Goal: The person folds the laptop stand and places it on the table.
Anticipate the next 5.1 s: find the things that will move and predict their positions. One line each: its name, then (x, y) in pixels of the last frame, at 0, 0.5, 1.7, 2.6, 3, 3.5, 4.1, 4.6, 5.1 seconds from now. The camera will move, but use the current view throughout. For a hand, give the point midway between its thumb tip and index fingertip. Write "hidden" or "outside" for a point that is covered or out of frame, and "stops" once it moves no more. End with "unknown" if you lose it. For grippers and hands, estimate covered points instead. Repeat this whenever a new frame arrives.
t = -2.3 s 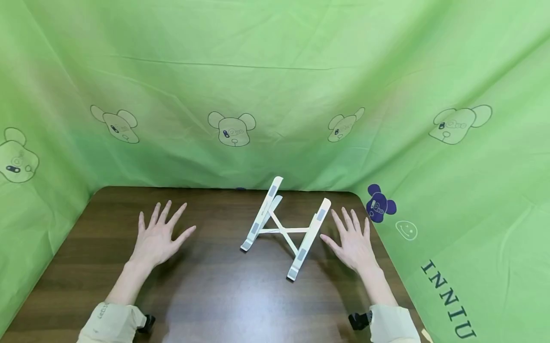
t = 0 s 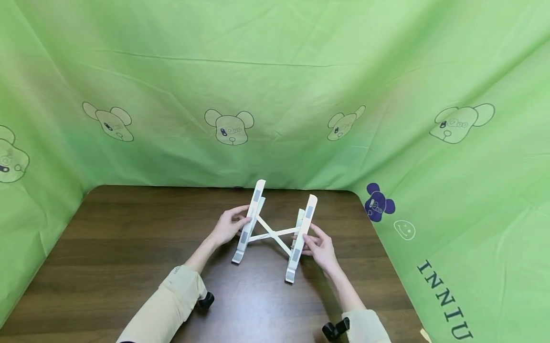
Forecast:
white folding laptop stand: (272, 233) (267, 235) (251, 235) stops
left hand: (265, 213) (257, 217) (238, 224) stops
right hand: (319, 229) (313, 228) (296, 223) (295, 222) (295, 221) (295, 221) (294, 221) (289, 224) (288, 224)

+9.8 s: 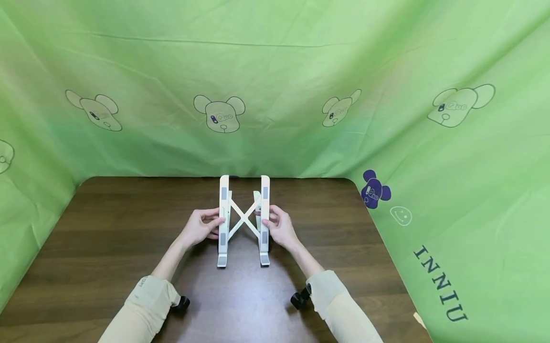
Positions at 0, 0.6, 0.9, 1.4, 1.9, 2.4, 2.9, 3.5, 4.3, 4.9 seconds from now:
white folding laptop stand: (244, 218) (245, 218) (244, 218) (241, 217) (238, 216) (238, 216) (236, 216) (230, 217) stops
right hand: (276, 217) (276, 217) (275, 217) (271, 216) (265, 216) (262, 217) (258, 217) (246, 217) (244, 216) (243, 214)

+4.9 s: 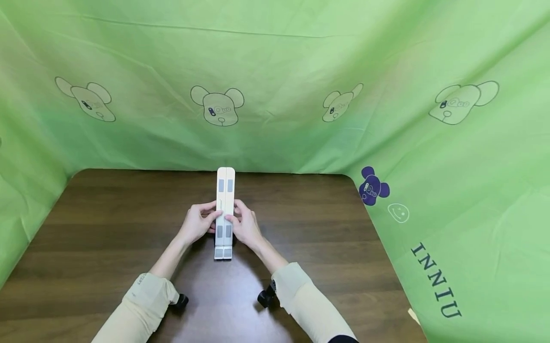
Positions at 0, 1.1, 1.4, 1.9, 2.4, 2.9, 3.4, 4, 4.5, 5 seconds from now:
left hand: (235, 207) (233, 228) (233, 231) (233, 230) (232, 227) (231, 227) (230, 225) (230, 223) stops
right hand: (240, 210) (252, 182) (248, 180) (248, 181) (253, 184) (257, 186) (259, 187) (261, 187) (261, 187) (265, 177)

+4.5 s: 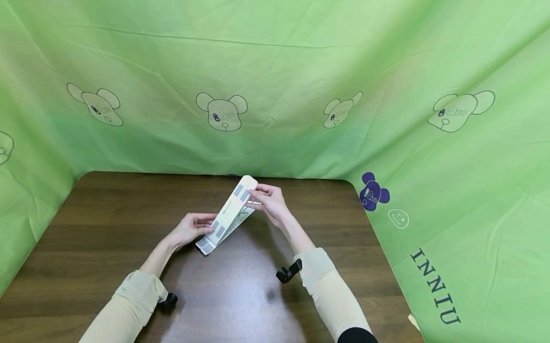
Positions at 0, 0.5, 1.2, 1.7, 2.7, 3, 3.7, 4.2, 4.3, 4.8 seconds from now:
left hand: (230, 223) (228, 223) (213, 236) (210, 231) (207, 215) (208, 212) (208, 220) (208, 219) (208, 219) (209, 212)
right hand: (263, 191) (267, 181) (268, 181) (268, 183) (270, 186) (272, 188) (280, 183) (275, 185) stops

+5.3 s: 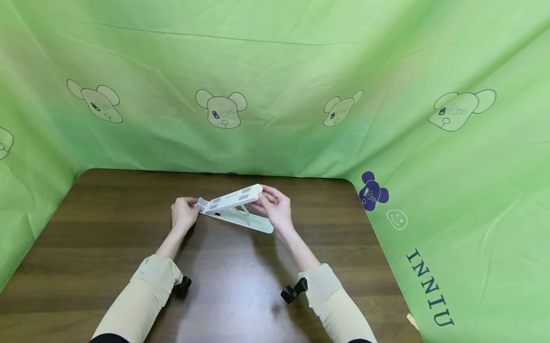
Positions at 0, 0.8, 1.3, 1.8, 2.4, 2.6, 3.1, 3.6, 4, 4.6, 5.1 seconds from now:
left hand: (213, 203) (222, 211) (230, 220) (231, 219) (232, 217) (233, 215) (235, 214) (237, 214) (239, 215) (241, 224) (242, 226)
right hand: (273, 191) (277, 203) (276, 224) (273, 230) (269, 235) (268, 237) (265, 240) (262, 243) (259, 246) (262, 240) (260, 240)

